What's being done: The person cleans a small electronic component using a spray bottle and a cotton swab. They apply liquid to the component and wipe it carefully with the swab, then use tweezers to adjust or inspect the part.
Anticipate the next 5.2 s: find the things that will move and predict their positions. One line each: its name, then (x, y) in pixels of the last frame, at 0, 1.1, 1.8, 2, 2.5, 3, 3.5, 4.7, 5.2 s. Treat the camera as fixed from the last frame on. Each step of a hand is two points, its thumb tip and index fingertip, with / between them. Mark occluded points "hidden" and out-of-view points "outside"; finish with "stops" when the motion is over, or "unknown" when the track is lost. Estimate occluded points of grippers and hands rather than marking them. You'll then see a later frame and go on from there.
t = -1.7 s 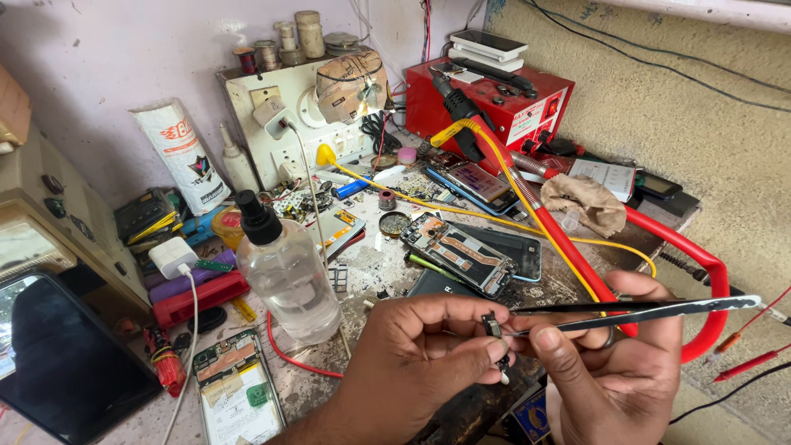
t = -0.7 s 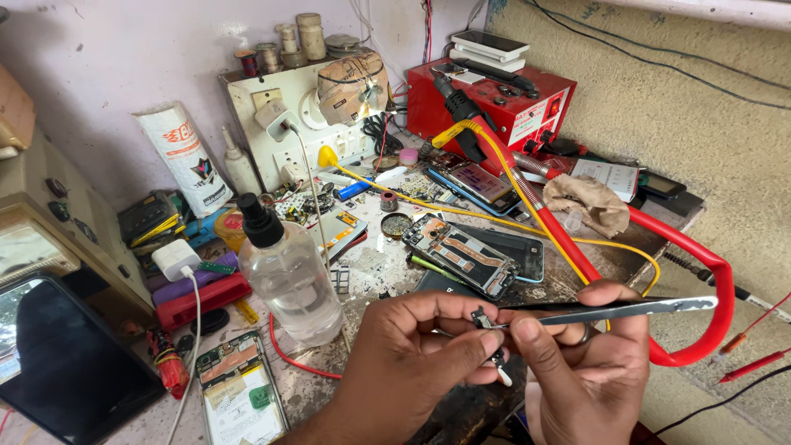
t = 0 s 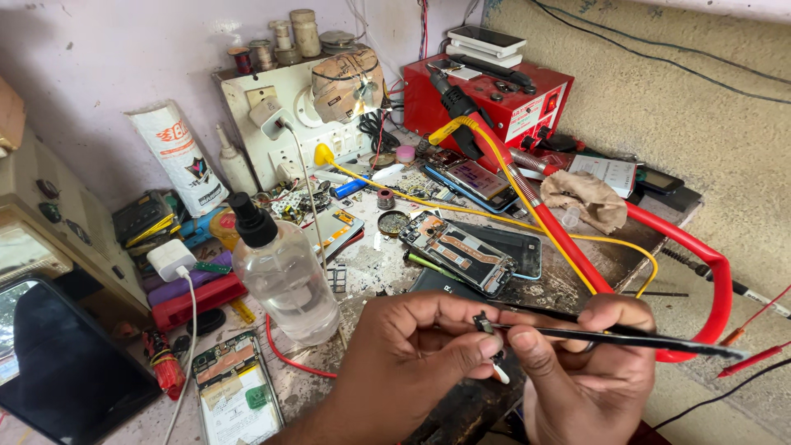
long black metal tweezers: (618, 337) (618, 369) (610, 320) (612, 343) (608, 315) (604, 317) (606, 351) (616, 338) (617, 348)
right hand: (526, 335)/(585, 323) (524, 340)/(585, 344) (528, 330)/(577, 311) (525, 334)/(574, 331) (526, 328)/(569, 307) (527, 326)/(566, 308) (528, 336)/(574, 332) (537, 338)/(578, 333) (541, 343)/(586, 335)

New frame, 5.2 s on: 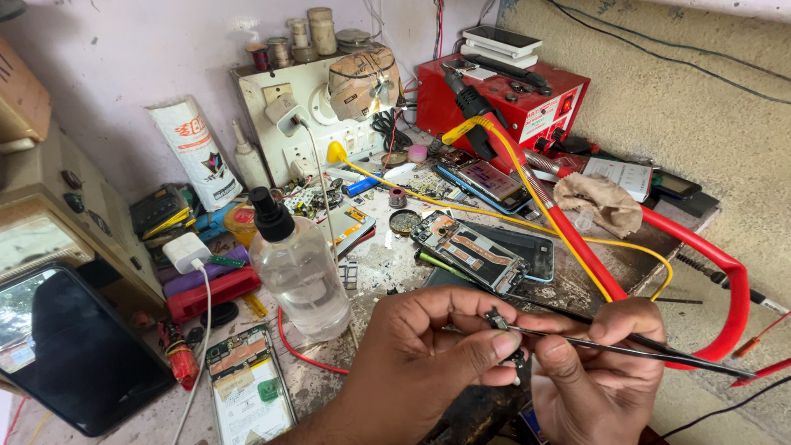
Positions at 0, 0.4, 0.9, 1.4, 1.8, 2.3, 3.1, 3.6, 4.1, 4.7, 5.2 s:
long black metal tweezers: (633, 350) (631, 360) (643, 350) (635, 355) (636, 369) (634, 371) (634, 375) (635, 369) (637, 368) (638, 356) (646, 352)
left hand: (502, 343)/(509, 323) (506, 341)/(512, 318) (508, 350)/(509, 326) (508, 344)/(509, 324) (508, 343)/(507, 322) (510, 345)/(510, 326) (508, 346)/(510, 328) (508, 347)/(508, 326) (509, 347)/(511, 329) (511, 353)/(514, 335) (516, 359)/(521, 330)
right hand: (555, 343)/(600, 336) (550, 340)/(591, 346) (556, 344)/(601, 344) (566, 345)/(604, 345) (552, 345)/(605, 350) (556, 350)/(600, 358) (549, 349)/(596, 354) (549, 343)/(600, 350) (557, 346)/(601, 351) (564, 344)/(603, 344) (573, 351)/(610, 348)

